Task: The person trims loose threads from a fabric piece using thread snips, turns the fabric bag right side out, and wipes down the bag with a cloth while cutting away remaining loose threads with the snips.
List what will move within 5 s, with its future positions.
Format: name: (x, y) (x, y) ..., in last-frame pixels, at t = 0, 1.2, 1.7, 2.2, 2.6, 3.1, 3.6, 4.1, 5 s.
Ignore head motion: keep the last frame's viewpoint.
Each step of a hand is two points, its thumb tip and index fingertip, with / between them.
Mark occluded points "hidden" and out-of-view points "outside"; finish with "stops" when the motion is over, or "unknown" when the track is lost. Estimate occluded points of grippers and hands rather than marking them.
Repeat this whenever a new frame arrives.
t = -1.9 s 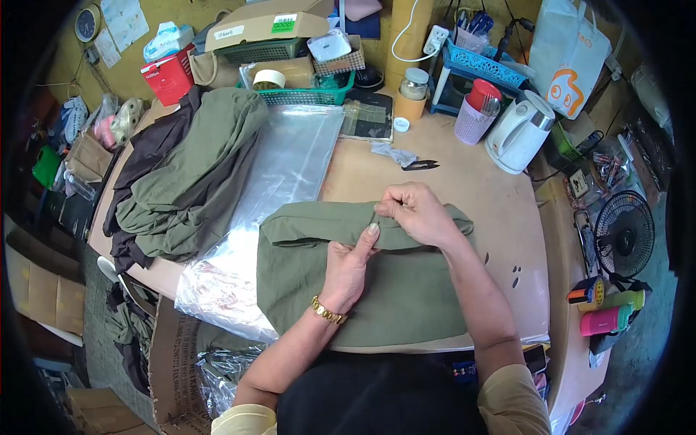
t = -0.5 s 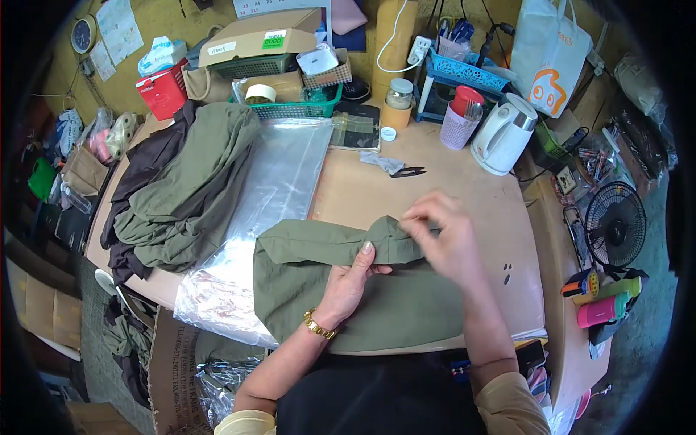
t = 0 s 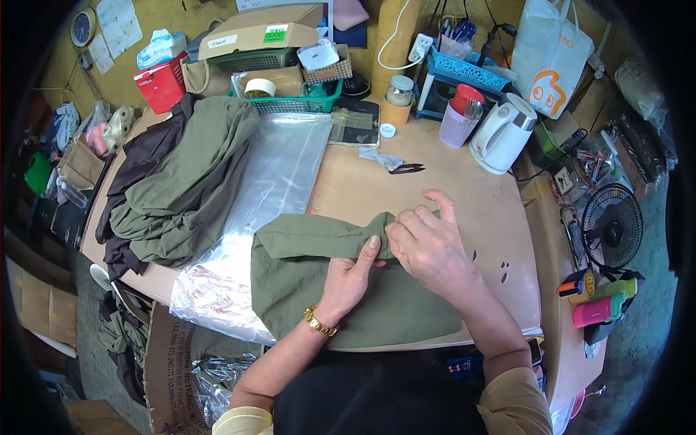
black thread snips: (407, 169) (407, 169) (407, 169) (414, 176) (431, 188) (434, 177) (400, 221) (386, 238) (379, 245)
left hand: (374, 235)/(384, 241) (371, 228)/(381, 230) (362, 237)/(368, 234) (355, 226)/(359, 221) (356, 231)/(357, 227) (362, 234)/(356, 224) (364, 233)/(361, 232) (365, 241)/(363, 232) (366, 243)/(362, 233)
right hand: (398, 235)/(397, 228) (392, 225)/(398, 226) (428, 156)/(428, 154) (428, 180)/(426, 178) (440, 185)/(434, 179) (440, 173)/(443, 170) (381, 240)/(385, 223) (377, 242)/(385, 238) (376, 242)/(387, 231)

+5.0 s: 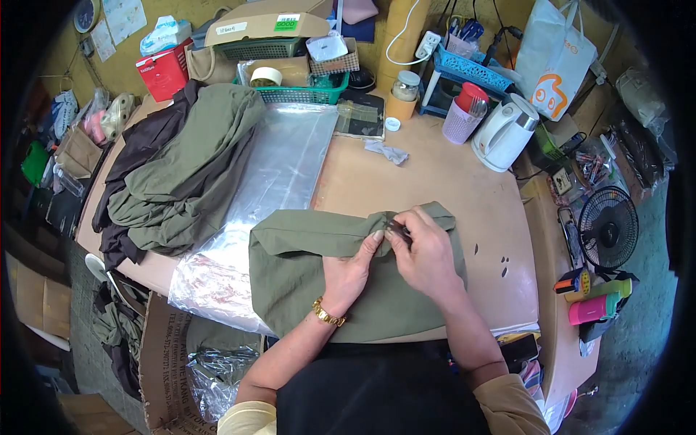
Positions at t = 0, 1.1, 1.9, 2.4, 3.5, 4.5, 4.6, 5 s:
olive green fabric bag: (363, 278) (365, 267) (366, 278) (367, 277) (359, 278) (350, 272) stops
black thread snips: (399, 229) (405, 204) (406, 208) (396, 233) (403, 185) (382, 196) (385, 197) (384, 228)
left hand: (377, 231)/(373, 222) (385, 287)/(377, 288) (372, 228)/(373, 232) (370, 223)/(371, 226) (244, 203)/(250, 205) (353, 226)/(356, 220) stops
right hand: (388, 230)/(399, 220) (385, 210)/(394, 222) (388, 211)/(394, 213) (400, 241)/(405, 229) (387, 185)/(390, 177) (368, 214)/(374, 213) (371, 214)/(379, 214) (370, 227)/(377, 219)

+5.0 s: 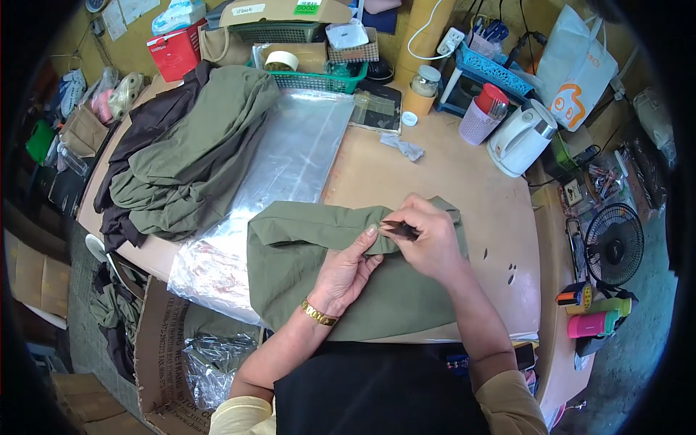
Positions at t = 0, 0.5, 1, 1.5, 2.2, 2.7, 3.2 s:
olive green fabric bag: (361, 274) (351, 281) (351, 282) (369, 259) (372, 239) (377, 242) (363, 243)
black thread snips: (400, 228) (397, 156) (403, 170) stops
left hand: (367, 229)/(372, 222) (392, 258)/(384, 240) (401, 268)/(390, 245) (310, 185)/(308, 175) (292, 280)/(292, 286) (358, 243)/(347, 208) (228, 269)/(223, 253)
right hand: (385, 226)/(393, 218) (393, 155)/(397, 154) (288, 192)/(290, 186) (395, 232)/(403, 203) (432, 246)/(441, 218) (404, 233)/(411, 203) (367, 233)/(368, 201)

